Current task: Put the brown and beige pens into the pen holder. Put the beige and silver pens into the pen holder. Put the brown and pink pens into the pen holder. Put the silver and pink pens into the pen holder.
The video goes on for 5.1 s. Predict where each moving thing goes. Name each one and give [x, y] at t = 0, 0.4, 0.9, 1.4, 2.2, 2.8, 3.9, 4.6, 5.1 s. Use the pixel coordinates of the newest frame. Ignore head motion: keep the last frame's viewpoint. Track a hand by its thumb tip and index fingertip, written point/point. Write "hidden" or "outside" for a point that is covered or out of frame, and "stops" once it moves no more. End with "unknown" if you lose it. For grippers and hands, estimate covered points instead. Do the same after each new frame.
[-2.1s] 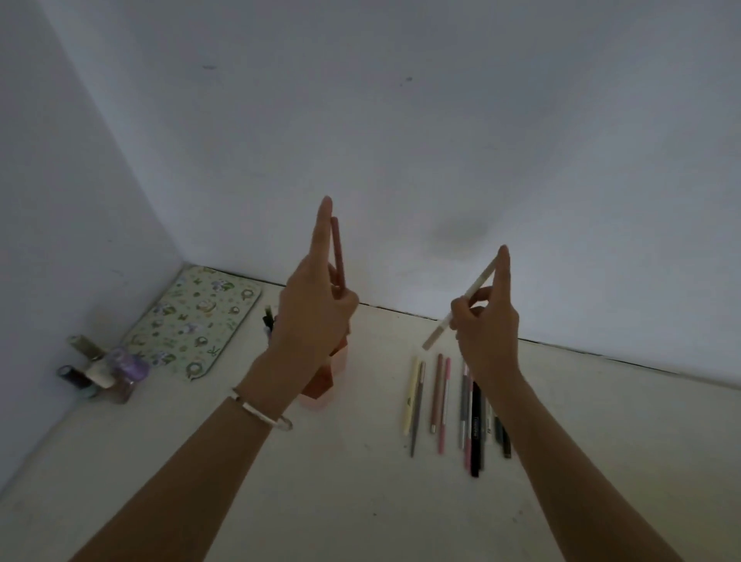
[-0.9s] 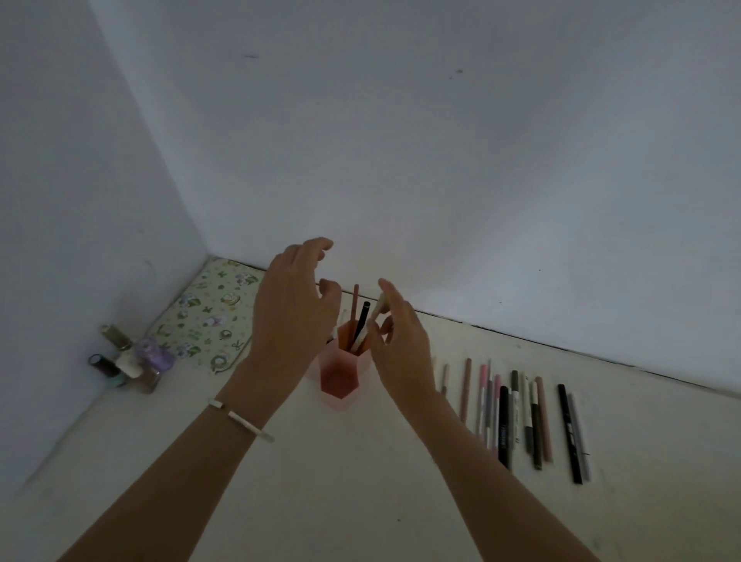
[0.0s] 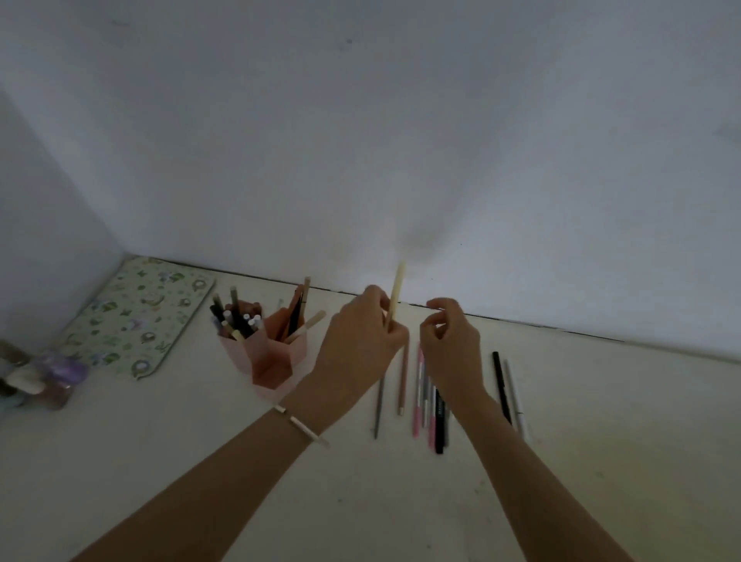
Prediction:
pale yellow-beige pen: [395, 297] [268, 249] [270, 274] [281, 308] stops
slim silver-gray pen: [380, 400] [367, 418] [262, 256] [261, 312] hidden hidden hidden hidden hidden
light brown pen: [403, 377] [403, 377] [403, 377] [403, 377] [403, 346] [316, 256] hidden [269, 315] [269, 315]
pink pen: [418, 394] [418, 394] [418, 394] [418, 394] [418, 394] [401, 377] hidden [273, 305] [273, 305]
silver pen: [426, 396] [426, 396] [426, 396] [426, 396] [426, 396] hidden hidden [429, 381] [392, 328]
left hand: [396, 325]/[389, 314] [274, 249]/[277, 248] [266, 289]/[266, 247] [242, 268]/[239, 232] [401, 364]/[392, 353] [318, 238]/[321, 244] [315, 247]/[322, 229] [431, 374]/[417, 366] [397, 327]/[392, 329]
right hand: [433, 328]/[427, 307] [375, 369]/[375, 337] [354, 255]/[378, 210] [300, 311]/[302, 282] [480, 339]/[471, 320] [408, 351]/[417, 329] [369, 281]/[367, 253] [539, 358]/[528, 338] [472, 350]/[463, 341]

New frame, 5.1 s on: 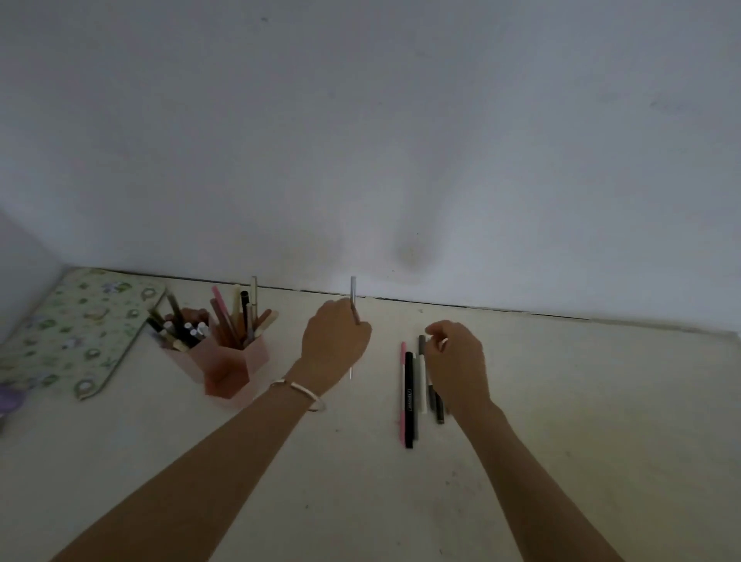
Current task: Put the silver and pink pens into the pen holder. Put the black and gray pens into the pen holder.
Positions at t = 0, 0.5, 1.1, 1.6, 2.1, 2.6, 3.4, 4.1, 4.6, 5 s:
silver pen: [353, 324] [304, 289] [256, 302] [221, 311] [221, 311] [221, 311] hidden hidden hidden hidden
pink and silver pen: [403, 394] [400, 403] [264, 273] [236, 320] hidden hidden hidden hidden hidden hidden
thick black pen: [409, 400] [409, 400] [409, 400] [409, 400] [409, 400] [404, 375] [242, 281] [219, 327] stops
gray pen: [417, 397] [417, 397] [417, 397] [417, 397] [417, 397] [417, 397] [377, 310] [222, 321] hidden hidden
left hand: [358, 323]/[354, 326] [305, 273]/[285, 226] [225, 300]/[222, 283] [180, 271]/[184, 249] [401, 368]/[398, 371] [406, 377]/[399, 371] [253, 270]/[223, 202] [129, 282]/[126, 250] [379, 336]/[381, 327] [423, 374]/[419, 365]
right hand: [437, 341]/[427, 332] [392, 339]/[400, 345] [332, 230]/[327, 233] [240, 308]/[247, 304] [475, 264]/[470, 235] [483, 334]/[470, 324] [386, 284]/[395, 246] [242, 305]/[240, 282] [454, 257]/[443, 225] [511, 325]/[492, 314]

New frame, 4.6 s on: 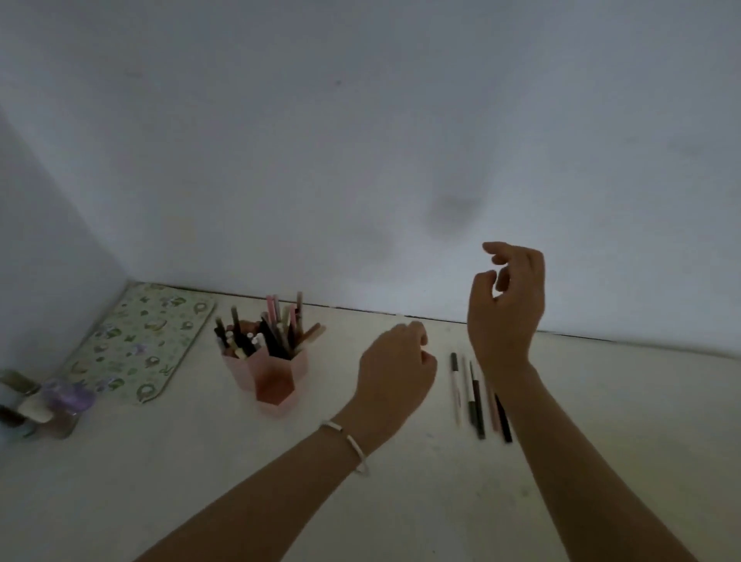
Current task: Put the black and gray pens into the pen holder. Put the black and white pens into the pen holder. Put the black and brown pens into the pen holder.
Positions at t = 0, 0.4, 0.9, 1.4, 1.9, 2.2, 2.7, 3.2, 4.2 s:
white pen with dark cap: [456, 389] [456, 389] [466, 373] [428, 266] [277, 284] [281, 320] hidden hidden hidden
white pen with dark gray end: [469, 392] [469, 392] [469, 392] [445, 350] [409, 289] [346, 301] [304, 300] hidden hidden
black pen with white cap: [477, 401] [477, 401] [477, 401] [477, 401] [477, 401] [477, 401] [477, 401] [477, 401] [512, 329]
left hand: [421, 350]/[423, 341] [456, 389]/[452, 380] [459, 379]/[456, 368] [434, 283]/[425, 256] [296, 295]/[276, 250] [282, 320]/[274, 288] [227, 286]/[229, 260] [328, 302]/[340, 278] [512, 353]/[502, 351]
right hand: [494, 278]/[485, 249] [545, 342]/[527, 332] [532, 357]/[517, 348] [483, 371]/[486, 364] [425, 275]/[430, 247] [364, 285]/[370, 262] [310, 299]/[317, 277] [389, 308]/[382, 281] [570, 376]/[573, 374]

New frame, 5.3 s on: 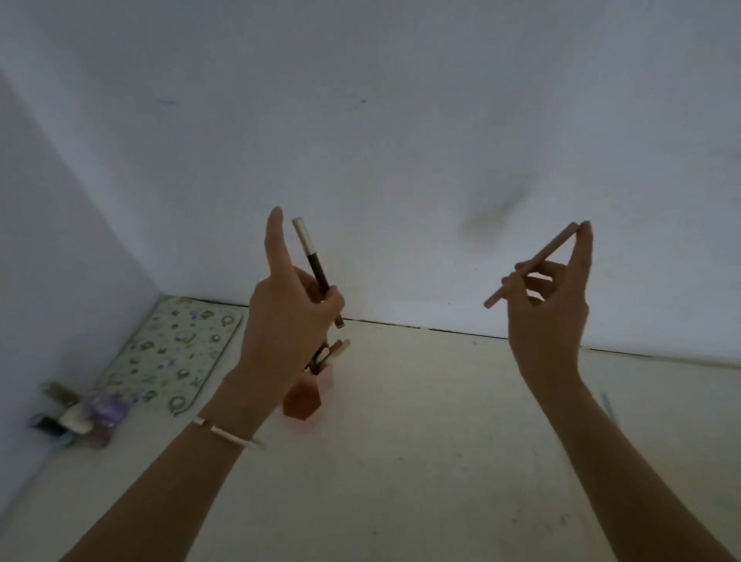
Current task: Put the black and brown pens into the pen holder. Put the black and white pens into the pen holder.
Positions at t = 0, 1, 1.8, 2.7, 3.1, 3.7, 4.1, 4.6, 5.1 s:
black pen with white cap: [318, 272] [292, 311] [304, 352] hidden hidden hidden hidden hidden hidden
pinkish-brown pen: [531, 265] [397, 298] [323, 345] hidden hidden hidden hidden hidden hidden
long black pen: [569, 423] [569, 423] [569, 423] [560, 407] [582, 355] [299, 297] [294, 321] [291, 348] [291, 348]
slim white pen: [621, 432] [621, 432] [621, 432] [621, 432] [615, 408] [409, 269] [383, 290] [330, 308] hidden
left hand: [336, 291]/[288, 215] [311, 320]/[284, 260] [265, 316]/[269, 286] [569, 437]/[567, 422] [579, 357]/[587, 289] [310, 306]/[286, 233] [304, 331]/[288, 269] [245, 285]/[227, 256] [217, 281]/[195, 241]
right hand: [520, 274]/[582, 222] [383, 305]/[431, 255] [321, 355]/[319, 337] [685, 430]/[670, 405] [623, 416]/[632, 396] [416, 252]/[428, 211] [393, 275]/[403, 239] [341, 297]/[351, 269] [304, 344]/[303, 338]

